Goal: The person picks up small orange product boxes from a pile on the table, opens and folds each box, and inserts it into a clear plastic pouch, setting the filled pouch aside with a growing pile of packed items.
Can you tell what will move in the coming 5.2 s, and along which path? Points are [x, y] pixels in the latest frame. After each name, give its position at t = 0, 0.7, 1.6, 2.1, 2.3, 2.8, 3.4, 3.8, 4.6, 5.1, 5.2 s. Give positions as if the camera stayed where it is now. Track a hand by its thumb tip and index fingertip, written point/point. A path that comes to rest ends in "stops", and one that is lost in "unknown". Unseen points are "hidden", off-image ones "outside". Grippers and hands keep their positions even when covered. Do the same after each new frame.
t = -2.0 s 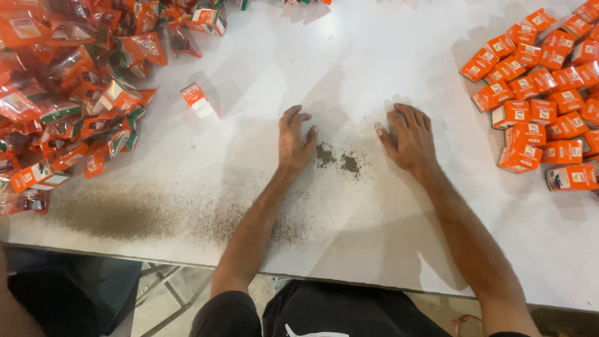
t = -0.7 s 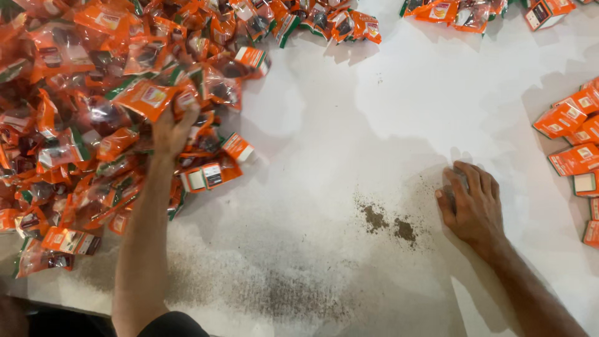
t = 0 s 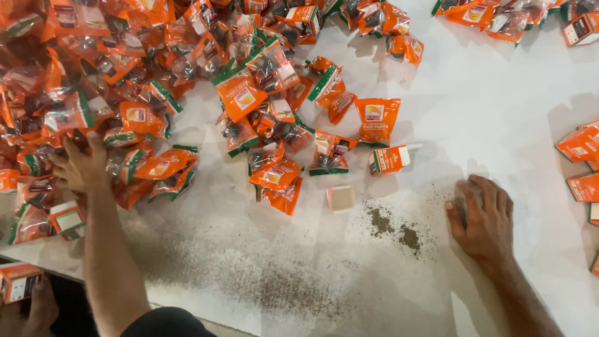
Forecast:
small orange product box: [389, 160] [389, 160] [458, 189] [475, 236] [486, 277] [432, 254] [411, 246] [407, 235] [397, 239] stops
small orange product box: [341, 198] [341, 198] [341, 198] [366, 115] [372, 114] stops
orange and clear plastic pouch: hidden [330, 196] [330, 196] [330, 196] [333, 193] [356, 245] [356, 242] [388, 238] [376, 227] hidden hidden
left hand: [91, 125]/[57, 132] [236, 49]/[238, 56] [324, 183]/[323, 147] [361, 163]/[347, 125] [339, 207]/[340, 183] [364, 250]/[352, 234] [366, 246]/[348, 245] [381, 247]/[390, 238] [380, 219]/[378, 215] [385, 218]/[382, 218] [388, 222]/[387, 217]
right hand: [450, 205]/[461, 184] [442, 200]/[456, 181] [410, 194]/[442, 160] [484, 217]/[457, 198] [461, 266]/[445, 218] [428, 233]/[406, 215] [386, 246]/[397, 217] [383, 248]/[393, 219] [382, 250]/[404, 217] [387, 249]/[400, 232] [388, 247]/[403, 230]

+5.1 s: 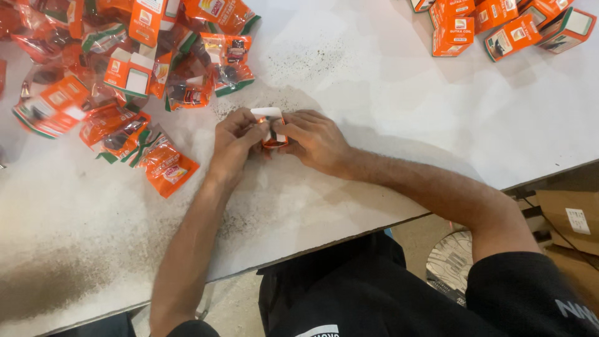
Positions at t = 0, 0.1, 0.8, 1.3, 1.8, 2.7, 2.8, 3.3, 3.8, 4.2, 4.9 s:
small orange product box: [270, 129] [271, 131] [279, 135] [356, 15] hidden hidden hidden hidden hidden hidden hidden
small orange product box: [129, 72] [129, 72] [129, 72] [122, 66] [281, 121] [286, 132] [277, 125] [272, 129] [274, 133] [280, 138] [285, 139]
orange and clear plastic pouch: [189, 86] [189, 86] [189, 86] [189, 86] [187, 67] [282, 145] [281, 144] [273, 132] [275, 139] hidden hidden
left hand: [263, 125]/[260, 126] [271, 128]/[269, 124] [289, 156]/[277, 142] [138, 86]/[105, 59] [198, 102]/[201, 66] [279, 146]/[278, 131] [281, 156]/[277, 134] [273, 126]/[271, 123] [260, 132]/[267, 129] [273, 142]/[277, 125] [279, 145]/[275, 143]
right hand: [283, 153]/[278, 128] [284, 150]/[280, 126] [288, 145]/[280, 119] [287, 130]/[289, 84] [288, 141]/[285, 101] [290, 152]/[279, 122] [293, 150]/[276, 120] [288, 151]/[285, 108] [294, 153]/[281, 131] [290, 149]/[287, 130] [289, 149]/[284, 128]

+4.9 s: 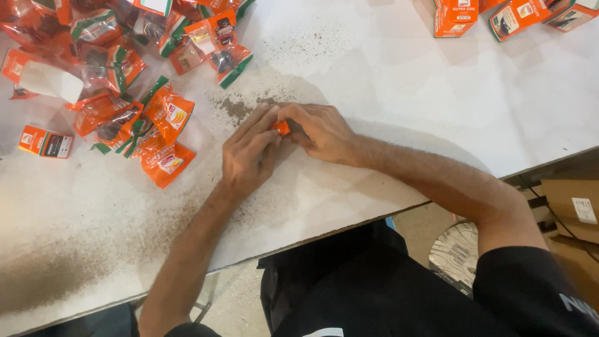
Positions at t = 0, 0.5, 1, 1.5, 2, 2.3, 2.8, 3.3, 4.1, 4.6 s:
small orange product box: [282, 127] [279, 99] outside stops
small orange product box: [150, 6] [150, 6] [270, 59] [292, 88] [288, 110] [273, 98] [271, 100] [272, 101] [273, 107] [270, 108]
orange and clear plastic pouch: [220, 49] [220, 49] [220, 49] [245, 79] [279, 116] [275, 107] [272, 106] [275, 103] [278, 111] [272, 114]
left hand: [276, 135]/[273, 132] [249, 119]/[246, 97] [272, 65]/[271, 65] [236, 87]/[241, 54] [276, 128]/[263, 115] [288, 125]/[275, 104] [274, 110]/[245, 84] [274, 108]/[270, 92] [269, 99]/[269, 98] [265, 106]/[273, 100]
right hand: [287, 138]/[281, 117] [298, 120]/[286, 106] [287, 112]/[302, 50] [295, 112]/[287, 68] [290, 127]/[277, 94] [290, 128]/[279, 96] [286, 132]/[279, 90] [285, 134]/[277, 87] [289, 130]/[283, 91] [300, 130]/[278, 100]

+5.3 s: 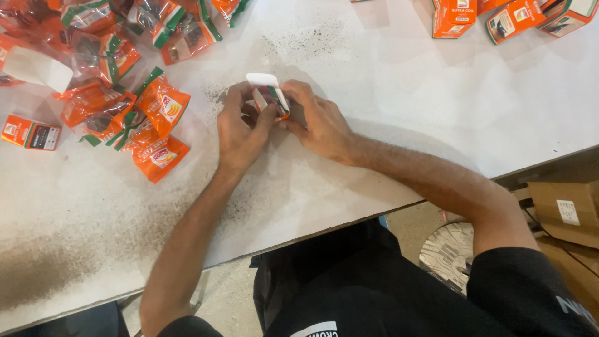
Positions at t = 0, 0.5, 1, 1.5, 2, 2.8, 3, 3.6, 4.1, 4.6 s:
small orange product box: [269, 99] [270, 94] [270, 103] [279, 106] [273, 107] [275, 101] [273, 104] [273, 105] [273, 112] [270, 107]
left hand: [271, 107]/[258, 86] [266, 91]/[252, 93] [257, 103]/[257, 107] [275, 117]/[276, 91] [258, 104]/[262, 99] [278, 100]/[270, 93] [278, 108]/[274, 97] [272, 100]/[270, 99] [262, 99]/[266, 100] [264, 98]/[263, 98]
right hand: [281, 123]/[284, 82] [287, 140]/[285, 85] [279, 133]/[274, 95] [284, 126]/[290, 84] [278, 135]/[278, 100] [285, 129]/[285, 90] [286, 128]/[285, 88] [282, 128]/[285, 86] [283, 131]/[281, 92] [286, 128]/[274, 105]

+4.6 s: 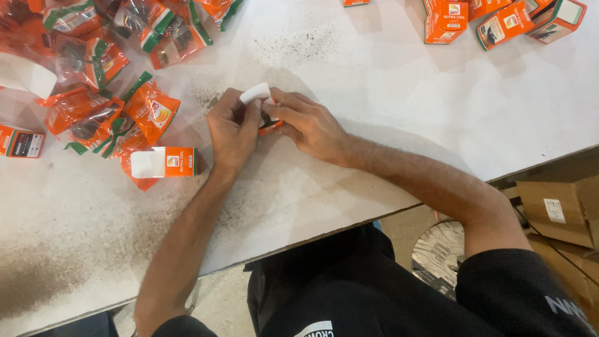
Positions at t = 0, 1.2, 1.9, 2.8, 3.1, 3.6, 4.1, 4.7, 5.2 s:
small orange product box: [263, 110] [274, 115] [345, 8] stops
small orange product box: [171, 162] [171, 162] [270, 125] [267, 124] [266, 119] [260, 124] [260, 123] [266, 126] [270, 121]
orange and clear plastic pouch: [152, 107] [152, 107] [152, 107] [216, 127] [268, 129] [262, 128] [259, 127] hidden hidden
left hand: [256, 101]/[255, 102] [271, 142]/[275, 115] [234, 156]/[243, 136] [223, 127]/[212, 122] [274, 140]/[267, 122] [257, 120]/[241, 99] [259, 124]/[259, 113] [262, 128]/[262, 109] [274, 138]/[265, 129]
right hand: [279, 132]/[266, 109] [280, 128]/[269, 89] [272, 145]/[266, 102] [270, 148]/[269, 111] [275, 138]/[272, 109] [278, 146]/[271, 105] [277, 146]/[263, 115] [279, 141]/[273, 117] [276, 140]/[275, 106]

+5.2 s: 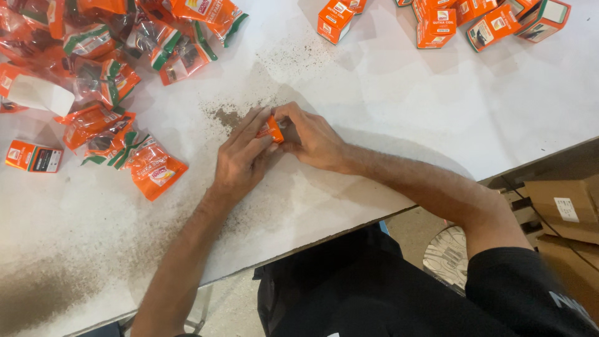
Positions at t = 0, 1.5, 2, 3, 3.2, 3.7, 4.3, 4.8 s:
small orange product box: [272, 130] [331, 49] stops
small orange product box: [32, 91] [32, 84] [270, 143] [262, 132] [260, 133] stops
orange and clear plastic pouch: [155, 169] [155, 169] [155, 169] [266, 147] [267, 152] [258, 143] stops
left hand: [277, 146]/[268, 138] [17, 84]/outside [234, 154]/[240, 128] [269, 153]/[258, 137] [277, 159]/[256, 134] [263, 144]/[261, 130] [260, 135]/[256, 131] [257, 136]/[257, 125]
right hand: [279, 149]/[277, 116] [285, 110]/[276, 76] [272, 158]/[259, 114] [283, 156]/[264, 123] [285, 157]/[262, 122] [277, 158]/[263, 120] [275, 158]/[268, 131] [274, 156]/[266, 133]

